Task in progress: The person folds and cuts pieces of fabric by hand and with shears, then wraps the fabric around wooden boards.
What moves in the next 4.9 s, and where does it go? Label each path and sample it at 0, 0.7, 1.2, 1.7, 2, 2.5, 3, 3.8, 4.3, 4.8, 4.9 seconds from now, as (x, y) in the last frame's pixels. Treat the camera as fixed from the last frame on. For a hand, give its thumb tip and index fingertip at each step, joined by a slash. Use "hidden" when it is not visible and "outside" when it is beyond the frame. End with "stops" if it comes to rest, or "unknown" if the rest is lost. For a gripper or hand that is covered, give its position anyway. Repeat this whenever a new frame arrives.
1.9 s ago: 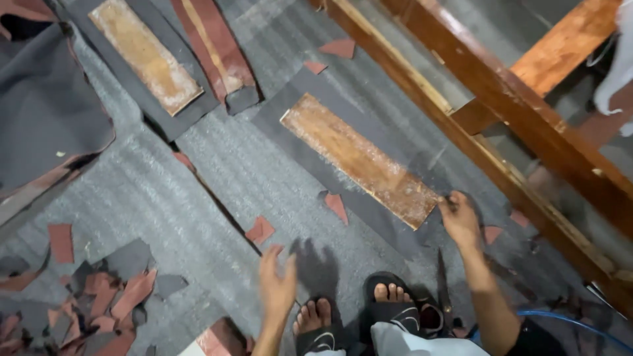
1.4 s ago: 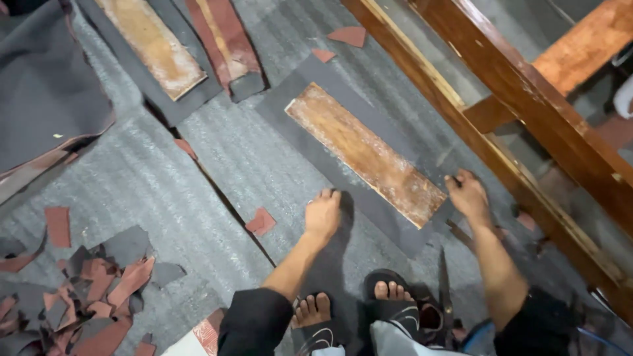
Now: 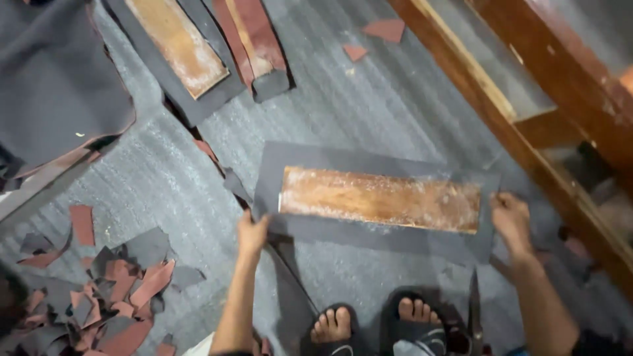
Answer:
wooden board with glue marks: (381, 200) (367, 219) stops
red fabric rectangle with grey backing: (378, 202) (363, 225) (364, 222) (364, 222) (364, 223) (366, 219) (357, 223) (353, 228) (355, 229) (360, 218) (362, 221)
left hand: (269, 216)/(262, 210) (411, 270)/(379, 221) (405, 279)/(369, 217) (402, 280)/(370, 216) (406, 278)/(370, 214) (379, 261)/(339, 213) (370, 266)/(323, 223) (328, 240)/(299, 221) (326, 230)/(307, 216) (329, 232)/(319, 214) (330, 230)/(315, 212)
right hand: (492, 195)/(492, 201) (443, 205)/(451, 185) (375, 188)/(374, 171) (377, 192)/(370, 190) (377, 206)/(376, 203) (375, 201)/(372, 193) (333, 211)/(324, 201) (291, 198)/(291, 191) (294, 204)/(289, 200) (291, 229)/(291, 223) (287, 227)/(275, 211)

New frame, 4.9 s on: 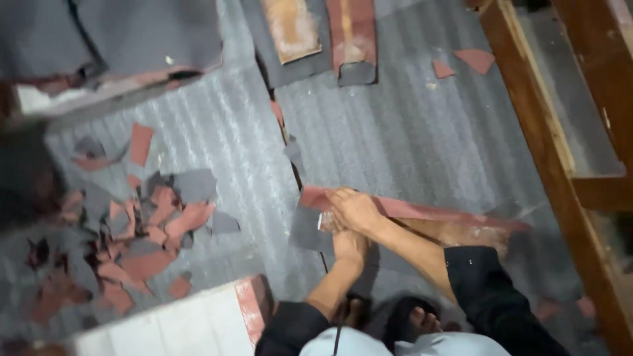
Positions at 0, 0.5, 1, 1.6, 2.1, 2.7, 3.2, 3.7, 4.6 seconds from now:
left hand: (364, 229)/(355, 209) (359, 237)/(347, 209) (378, 243)/(369, 220) (413, 276)/(380, 219) (411, 281)/(387, 227) (407, 285)/(390, 232) (427, 260)/(409, 226) (495, 288)/(482, 229) (491, 297)/(482, 229)
right hand: (334, 211)/(328, 192) (380, 213)/(382, 203) (391, 214)/(389, 207) (383, 224)/(382, 218) (358, 214)/(355, 202) (367, 228)/(364, 222) (519, 229)/(518, 216) (517, 226)/(510, 215) (512, 239)/(502, 221)

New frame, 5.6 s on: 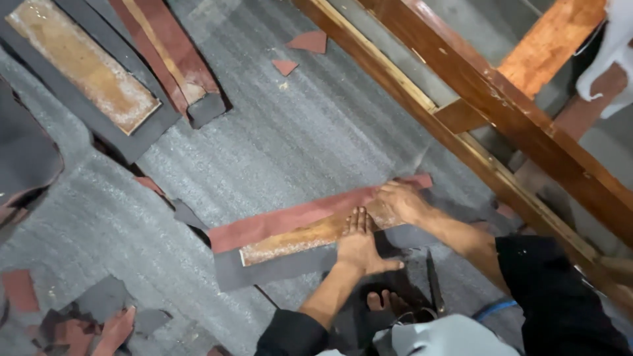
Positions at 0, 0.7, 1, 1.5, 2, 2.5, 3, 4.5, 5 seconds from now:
wooden board with glue marks: (330, 229) (330, 229) (330, 229) (330, 229) (332, 239) (326, 195) (330, 213) (320, 268) (318, 282)
red fabric rectangle with grey backing: (326, 230) (324, 230) (325, 217) (328, 222) (332, 238) (326, 192) (338, 211) (330, 261) (332, 258)
left hand: (401, 268)/(364, 210) (396, 265)/(365, 209) (395, 257)/(365, 204) (391, 257)/(378, 223) (321, 302)/(318, 291) (286, 286)/(286, 278) (256, 277)/(258, 273) (367, 297)/(348, 262) (363, 308)/(345, 258)
right hand: (385, 202)/(376, 196) (367, 217)/(358, 205) (355, 205)/(354, 202) (330, 196)/(330, 194) (316, 217)/(312, 213) (327, 157)/(325, 154) (360, 214)/(356, 214) (323, 230)/(321, 224) (322, 229)/(323, 225)

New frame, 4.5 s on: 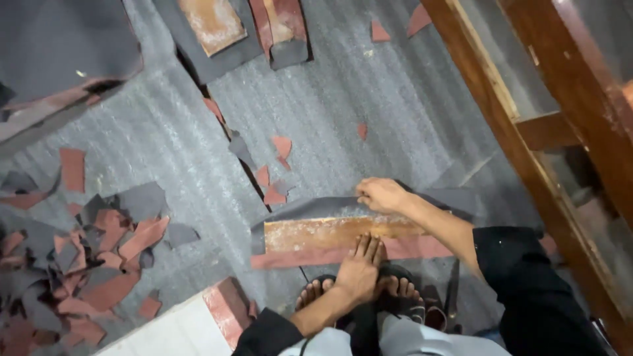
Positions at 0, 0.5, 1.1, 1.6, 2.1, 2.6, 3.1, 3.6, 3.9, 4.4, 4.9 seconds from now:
red fabric rectangle with grey backing: (361, 233) (364, 231) (367, 239) (368, 247) (359, 251) (351, 251) (347, 250) (346, 252) (346, 248) stops
left hand: (389, 278)/(378, 240) (381, 287)/(376, 235) (386, 294)/(376, 242) (382, 302)/(377, 256) (374, 299)/(370, 271) (399, 281)/(402, 259) (430, 284)/(433, 249) (429, 296)/(430, 247) (428, 298)/(431, 248) stops
right hand: (362, 202)/(361, 197) (362, 201)/(364, 198) (366, 231)/(369, 228) (368, 232)/(370, 230) (355, 254)/(350, 233) (395, 231)/(388, 218) (432, 210)/(424, 206) (431, 206)/(423, 203) (429, 200)/(424, 196) (440, 223)/(432, 221) (433, 237)/(431, 230)

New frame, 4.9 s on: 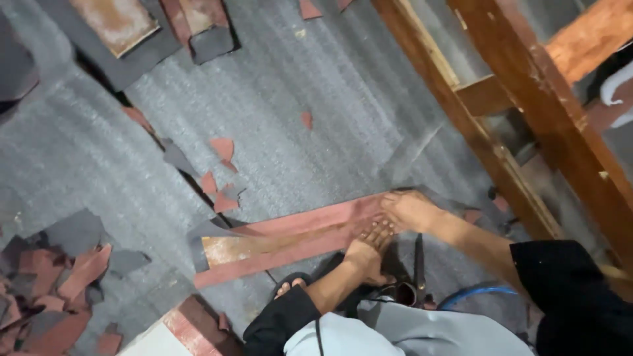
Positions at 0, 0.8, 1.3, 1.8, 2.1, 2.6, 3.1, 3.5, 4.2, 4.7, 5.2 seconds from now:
red fabric rectangle with grey backing: (306, 240) (304, 240) (308, 240) (307, 240) (313, 231) (314, 240) (316, 235) (313, 227) (307, 232) (331, 234) (353, 233)
left hand: (390, 282)/(388, 231) (390, 282)/(382, 233) (389, 287)/(385, 242) (391, 286)/(382, 236) (382, 283)/(373, 260) (370, 290)/(356, 235) (370, 287)/(356, 235) (366, 270)/(359, 236) (307, 257)/(300, 235) (287, 278)/(259, 255) (285, 242)/(251, 225)
right hand: (389, 219)/(386, 212) (371, 222)/(362, 213) (372, 231)/(365, 217) (367, 222)/(365, 209) (346, 226)/(339, 207) (348, 233)/(339, 224) (360, 216)/(358, 207) (327, 220)/(325, 211) (331, 242)/(325, 215) (344, 239)/(345, 206) (389, 232)/(401, 210)

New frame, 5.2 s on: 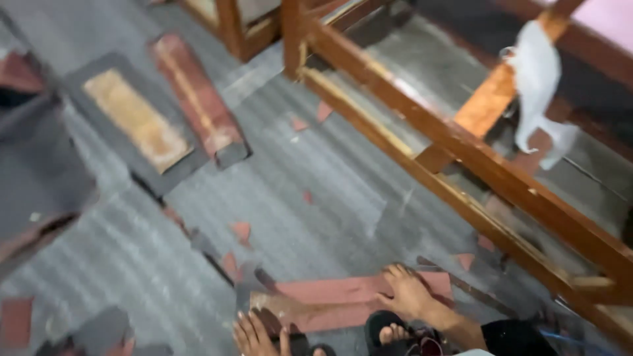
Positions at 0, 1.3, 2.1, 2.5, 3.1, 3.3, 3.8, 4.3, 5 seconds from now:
red fabric rectangle with grey backing: (346, 303) (317, 304) (299, 318) (304, 312) (308, 308) (306, 301) (314, 294) (311, 301) (320, 302)
left hand: (284, 325)/(250, 312) (286, 333)/(247, 318) (289, 323)/(246, 315) (287, 320)/(244, 308) (302, 324)/(248, 302) (299, 323)/(253, 300) (269, 331)/(234, 308) (263, 333)/(228, 308) (305, 340)/(278, 316)
right hand: (378, 295)/(385, 273) (290, 291)/(286, 275) (259, 301)/(259, 282) (248, 301)/(251, 284) (250, 300)/(247, 296) (253, 304)/(248, 301) (254, 306)/(247, 299) (252, 306)/(243, 281) (277, 307)/(271, 294)

